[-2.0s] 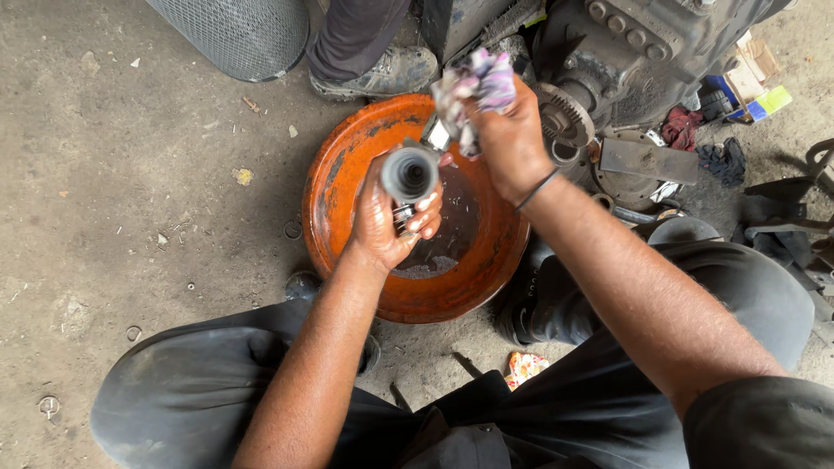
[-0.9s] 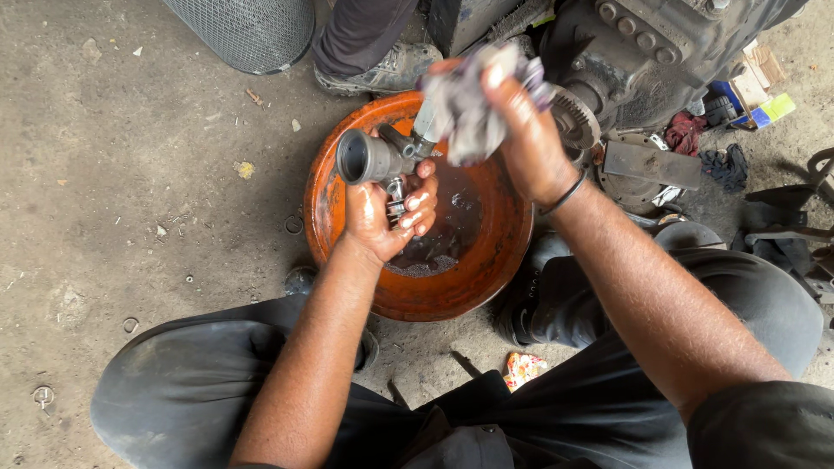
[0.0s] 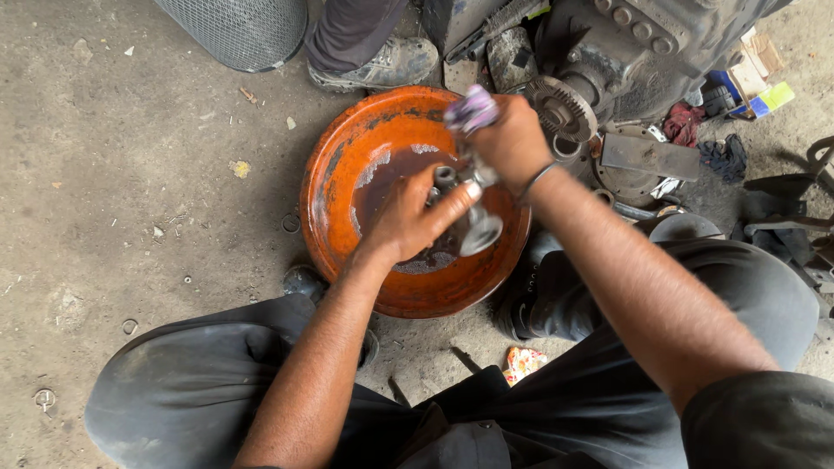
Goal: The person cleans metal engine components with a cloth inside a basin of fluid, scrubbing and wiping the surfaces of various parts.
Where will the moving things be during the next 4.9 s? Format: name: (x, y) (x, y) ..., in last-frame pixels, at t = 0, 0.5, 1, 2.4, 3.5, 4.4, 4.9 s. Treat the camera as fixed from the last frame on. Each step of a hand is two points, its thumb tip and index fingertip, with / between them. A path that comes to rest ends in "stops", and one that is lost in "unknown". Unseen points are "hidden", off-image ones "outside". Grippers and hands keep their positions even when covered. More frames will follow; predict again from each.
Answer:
white and purple cloth: (470, 112) (479, 104) (481, 99) (468, 98) (480, 109) (472, 96) (480, 91)
metal valve housing with hex fitting: (467, 202) (439, 186) (462, 191) (439, 158) (455, 176) (439, 169) (434, 151)
left hand: (471, 193)/(460, 193) (439, 170)/(442, 161) (478, 211)/(455, 164) (457, 181)/(432, 140) (465, 201)/(444, 164) (449, 166)/(441, 160) (428, 171)/(415, 122)
right hand: (462, 129)/(472, 114) (467, 133)/(457, 111) (462, 120)/(471, 100) (447, 123)/(452, 109) (463, 140)/(466, 120) (449, 115)/(451, 110) (454, 113)/(449, 112)

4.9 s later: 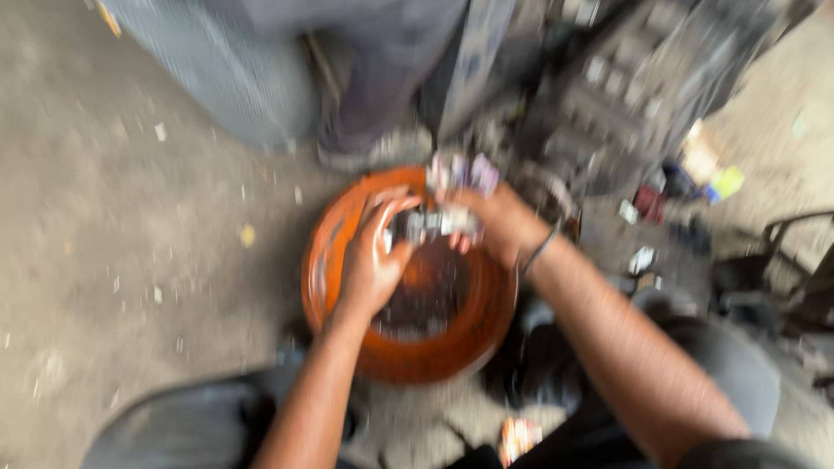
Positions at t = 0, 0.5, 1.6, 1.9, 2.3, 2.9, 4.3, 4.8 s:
white and purple cloth: (463, 176) (445, 184) (462, 163) (436, 179) (486, 147) (462, 164) (422, 250) (419, 271)
metal valve housing with hex fitting: (425, 224) (388, 201) (405, 199) (397, 230) (413, 222) (399, 222) (363, 229) (365, 236)
left hand: (420, 241)/(408, 200) (388, 194)/(396, 201) (382, 202)/(397, 195) (384, 199)/(406, 214) (393, 197)/(411, 211) (376, 194)/(404, 213) (330, 213)/(363, 221) (333, 220)/(360, 230)
right hand: (441, 194)/(438, 192) (426, 206)/(423, 190) (442, 164)/(439, 159) (423, 186)/(422, 165) (475, 136)/(467, 133) (446, 157)/(445, 152) (431, 275)/(425, 237) (421, 285)/(418, 263)

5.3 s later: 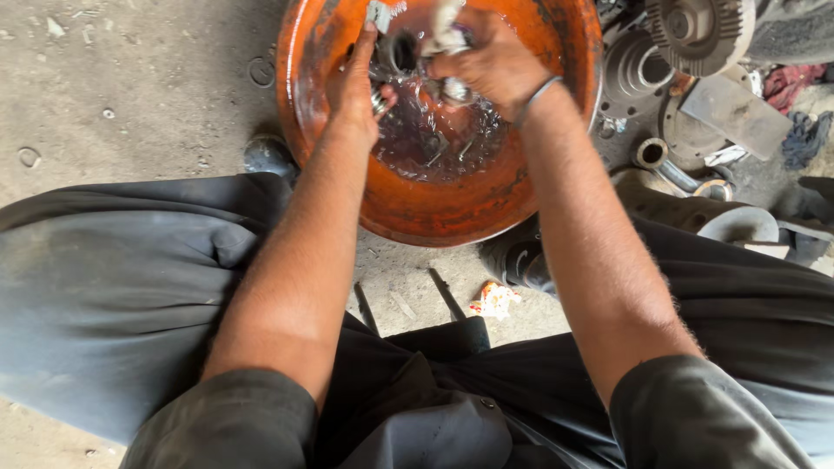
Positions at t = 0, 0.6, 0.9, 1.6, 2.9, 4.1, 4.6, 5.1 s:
white and purple cloth: (447, 46) (437, 42) (486, 69) (465, 118) (538, 66) (571, 55) (578, 49) (666, 39)
metal valve housing with hex fitting: (394, 55) (404, 69) (401, 60) (404, 74) stops
left hand: (372, 29)/(371, 55) (413, 68)/(399, 61) (400, 67)/(381, 50) (396, 132)/(382, 114) (526, 7)/(532, 29) (524, 35)/(517, 57) (561, 91)/(556, 77) (521, 32)/(531, 24)
right hand: (431, 70)/(442, 18) (426, 42)/(441, 30) (466, 74)/(492, 61) (465, 144)/(468, 118) (523, 111)/(553, 19) (560, 61)/(567, 16) (595, 32)/(555, 45) (687, 39)/(667, 12)

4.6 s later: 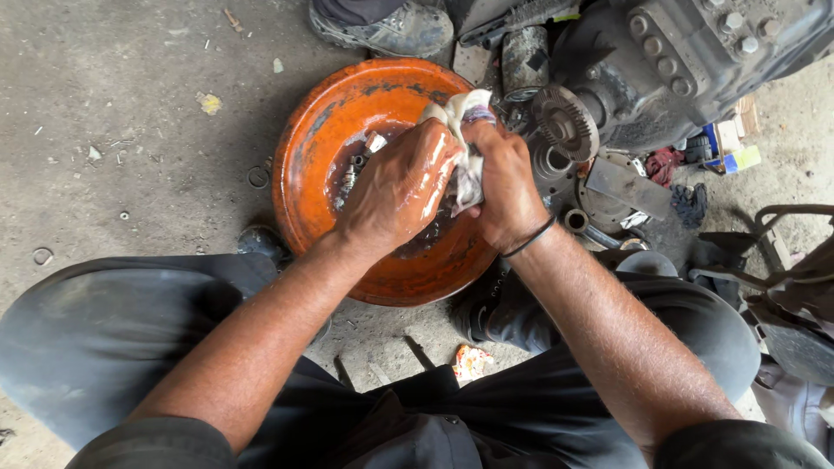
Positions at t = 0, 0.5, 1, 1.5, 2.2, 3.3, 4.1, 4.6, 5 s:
white and purple cloth: (465, 137) (509, 125) (474, 140) (518, 123) (481, 157) (508, 108) (454, 140) (473, 163) (472, 140)
small metal cylindrical plunger: hidden (437, 127) (438, 133) (439, 139) (443, 158) (425, 139) hidden hidden (442, 142)
left hand: (451, 157)/(445, 149) (421, 126)/(428, 122) (434, 131)/(433, 143) (418, 113)/(440, 130) (438, 167)/(454, 149) (413, 128)/(409, 143) (426, 131)/(417, 145) (463, 175)/(455, 168) (448, 148)/(430, 125)
right hand: (472, 126)/(452, 136) (519, 124)/(506, 111) (473, 136)/(472, 109) (521, 115)/(509, 101) (444, 152)/(445, 127) (512, 102)/(515, 87) (444, 146)/(442, 144) (475, 134)/(460, 144) (466, 146)/(457, 140)

